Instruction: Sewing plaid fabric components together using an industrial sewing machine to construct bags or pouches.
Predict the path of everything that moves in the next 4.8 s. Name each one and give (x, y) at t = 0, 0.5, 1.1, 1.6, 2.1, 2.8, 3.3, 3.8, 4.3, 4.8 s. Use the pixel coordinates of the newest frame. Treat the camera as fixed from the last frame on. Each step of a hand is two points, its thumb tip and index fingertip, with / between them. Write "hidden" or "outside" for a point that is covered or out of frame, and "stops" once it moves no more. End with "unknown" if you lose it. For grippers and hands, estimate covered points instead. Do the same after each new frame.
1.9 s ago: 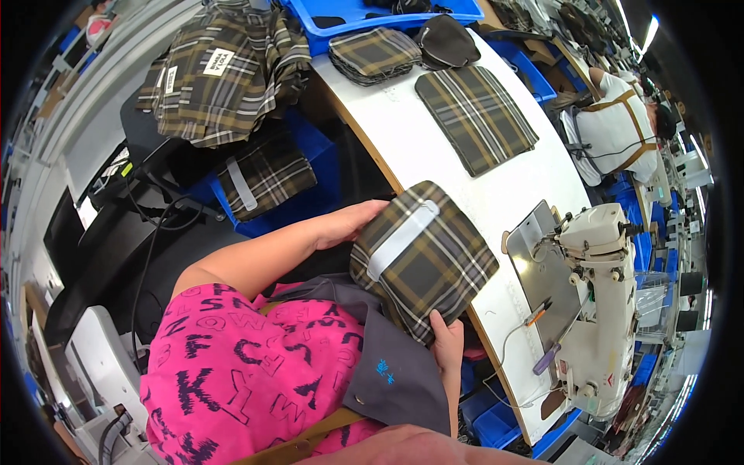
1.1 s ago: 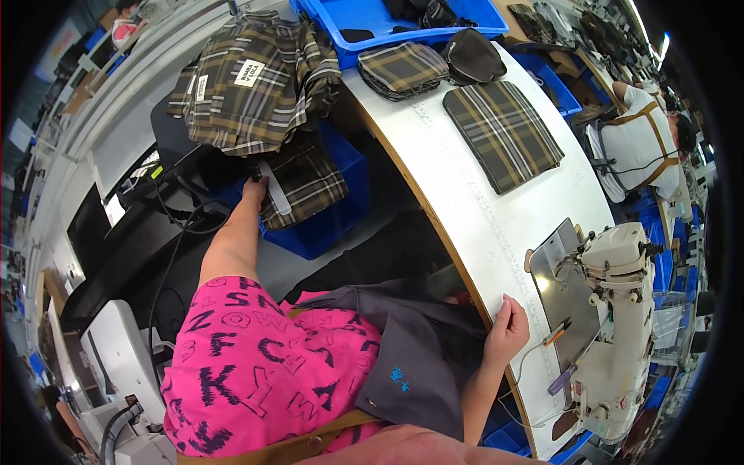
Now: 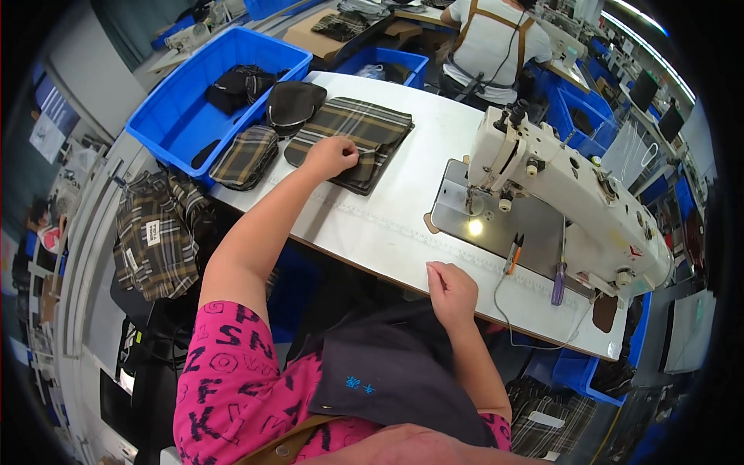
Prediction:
plain plaid fabric panel: (349, 139) (382, 203) (386, 218) (407, 229) (396, 230) (396, 230) (396, 230) (396, 230) hidden hidden
plaid pocket piece with logo label and white strip: (157, 236) (157, 236) (157, 236) (157, 236) (158, 238) (155, 211) (368, 227) (364, 221) (393, 237) (386, 256)
orange-handled thread snips: (514, 255) (514, 255) (560, 251) (556, 256) stops
left hand: (356, 156)/(352, 155) (400, 231)/(399, 226) (408, 257)/(420, 236) (389, 235)/(390, 206) (193, 199)/(175, 196) (149, 162)/(155, 168) (372, 278)/(363, 264) (297, 244)/(296, 240) (439, 181)/(437, 176) (441, 217)/(437, 212)
right hand: (431, 270)/(431, 268) (434, 272)/(435, 268) (518, 267)/(534, 255) (449, 272)/(453, 252) (456, 269)/(459, 251) (455, 271)/(459, 254) (411, 287)/(417, 252) (402, 270)/(397, 247) (412, 291)/(406, 290) (410, 322)/(409, 323)

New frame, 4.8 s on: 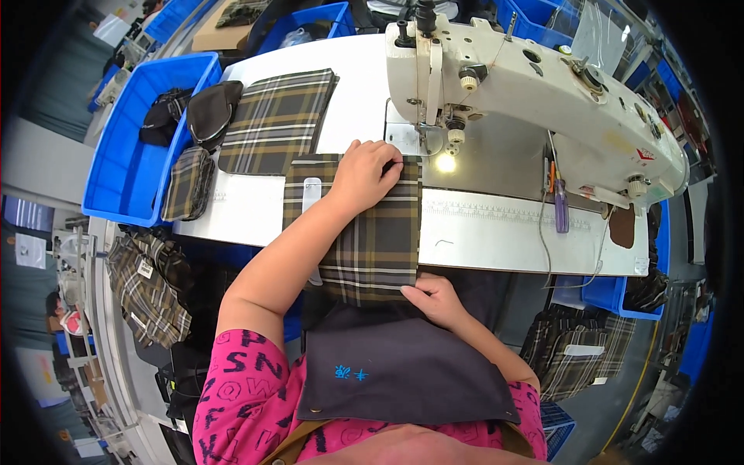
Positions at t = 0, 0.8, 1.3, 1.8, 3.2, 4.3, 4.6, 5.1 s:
plaid pocket piece with logo label and white strip: (355, 229) (354, 226) (358, 224) (359, 208) (360, 203) (361, 204) (355, 204) (356, 189)
left hand: (399, 167)/(393, 164) (402, 160)/(395, 157) (405, 175)/(415, 164) (408, 162)/(416, 149) (390, 282)/(402, 270) (397, 279)/(398, 274) (402, 258)/(419, 223) (406, 240)/(420, 204)
right hand: (401, 293)/(402, 292) (395, 283)/(406, 305) (400, 281)/(413, 303) (403, 270)/(416, 295) (409, 283)/(398, 276) (420, 284)/(417, 270) (418, 290)/(416, 281) (423, 268)/(420, 259)

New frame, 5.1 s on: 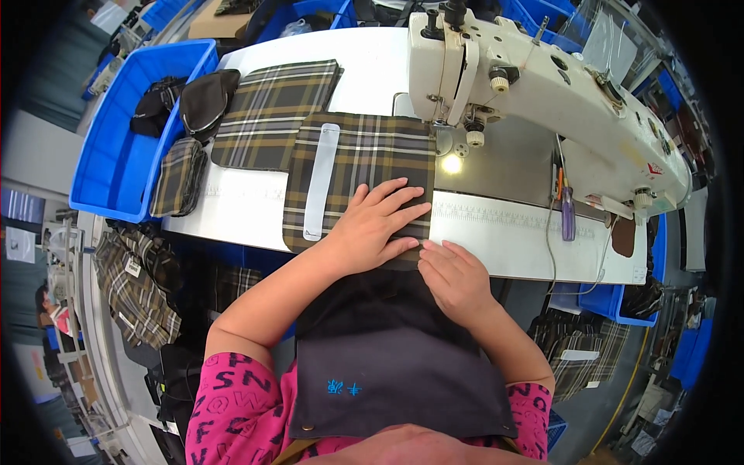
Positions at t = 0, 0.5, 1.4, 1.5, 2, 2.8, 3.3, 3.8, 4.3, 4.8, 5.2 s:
plaid pocket piece with logo label and white strip: (360, 188) (362, 166) (368, 124) (368, 122) (367, 100) (369, 95) (372, 94) (362, 104) (396, 204) (405, 198) (349, 242)
left hand: (411, 244)/(427, 207) (415, 209)/(427, 177) (418, 155)/(416, 134) (418, 153)/(419, 129) (417, 127)/(425, 112) (416, 116)/(420, 103) (417, 116)/(419, 102) (409, 126)/(405, 99) (280, 262)/(290, 252) (306, 250)/(335, 253) (285, 262)/(298, 255)
right hand: (428, 274)/(425, 265) (436, 242)/(435, 237) (441, 192)/(437, 181) (439, 190)/(436, 179) (438, 184)/(437, 157) (440, 185)/(438, 160) (442, 184)/(440, 160) (430, 182)/(432, 156) (410, 212)/(407, 175) (377, 255)/(365, 203) (365, 300)/(331, 258)

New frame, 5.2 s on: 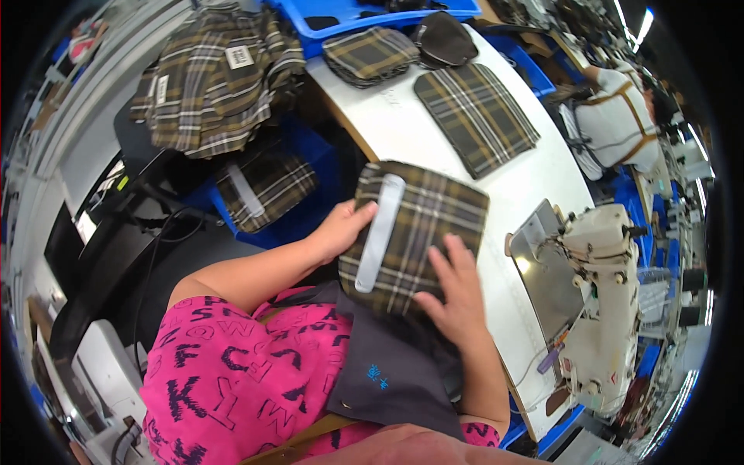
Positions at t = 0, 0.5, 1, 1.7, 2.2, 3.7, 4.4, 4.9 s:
plaid pocket piece with logo label and white strip: (413, 238) (263, 182) stops
plain plaid fabric panel: (477, 117) (477, 117) (477, 117) (487, 118) (503, 187) (475, 228) (491, 241) (541, 248)
plaid pocket piece with logo label and white strip: (221, 76) (221, 76) (221, 76) (221, 76) (221, 76) (212, 77) (440, 106) (441, 175)
left hand: (371, 206)/(378, 210) (219, 178)/(215, 180) (403, 139)/(404, 124) (470, 121)/(470, 121) (485, 216)/(483, 211) (213, 68)/(195, 68) (433, 158)/(430, 147) (356, 185)/(379, 163)
right hand: (418, 297)/(434, 249) (478, 248)/(489, 225) (476, 249)/(487, 230) (486, 239)/(492, 233) (515, 236)/(517, 234) (493, 241)/(501, 227) (487, 242)/(509, 219) (478, 251)/(484, 228)

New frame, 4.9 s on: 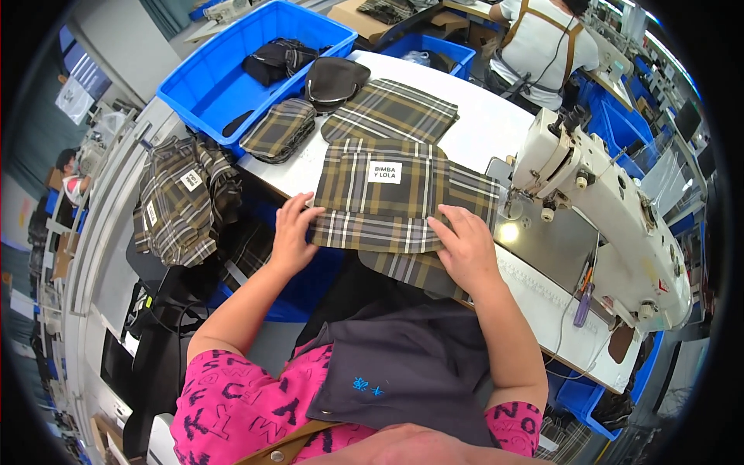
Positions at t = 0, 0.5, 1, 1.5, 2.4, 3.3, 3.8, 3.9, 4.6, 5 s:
plaid pocket piece with logo label and white strip: (379, 194) (402, 175) (429, 252) (428, 253) (428, 251) (431, 233) (431, 232) (431, 232) (440, 226) (444, 229)
left hand: (319, 237)/(324, 211) (382, 97)/(381, 88) (480, 223)/(480, 212) (487, 221)/(481, 215) (489, 219)/(494, 219) (487, 218)/(501, 211) (489, 217)/(502, 211) (489, 217)/(502, 211) (428, 316)/(452, 297) (425, 304)/(439, 301)
right hand: (446, 242)/(435, 219) (443, 265)/(444, 260) (432, 322)/(438, 319) (437, 322)/(437, 328) (436, 318)/(440, 338) (432, 308)/(438, 335) (433, 309)/(441, 336) (433, 308)/(440, 336) (450, 312)/(431, 317) (431, 312)/(446, 291)

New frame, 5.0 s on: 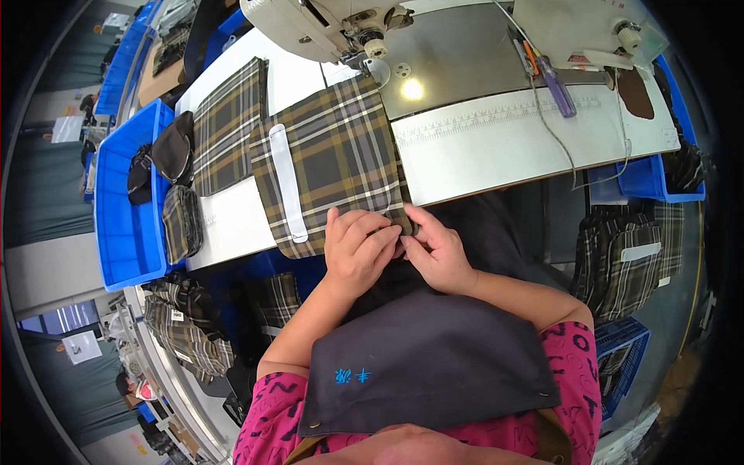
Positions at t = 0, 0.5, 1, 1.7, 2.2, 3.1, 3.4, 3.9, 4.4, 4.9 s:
plaid pocket piece with logo label and white strip: (330, 166) (333, 167) (333, 166) (326, 174) (323, 157) (309, 117) (307, 102) (300, 82) (300, 71) (301, 72)
left hand: (391, 238)/(395, 229) (395, 241)/(400, 231) (397, 239)/(400, 229) (392, 210)/(396, 167) (390, 185)/(390, 141) (377, 127)/(369, 98) (372, 110)/(360, 89) (365, 86)/(352, 64) (356, 71)/(351, 54) (356, 70)/(351, 54)
right hand: (405, 240)/(399, 208) (405, 245)/(404, 190) (409, 245)/(403, 193) (423, 240)/(419, 233) (419, 213)/(414, 206) (410, 149)/(405, 147) (405, 134)/(399, 130) (399, 115)/(388, 101) (402, 114)/(389, 91) (402, 114)/(390, 92)

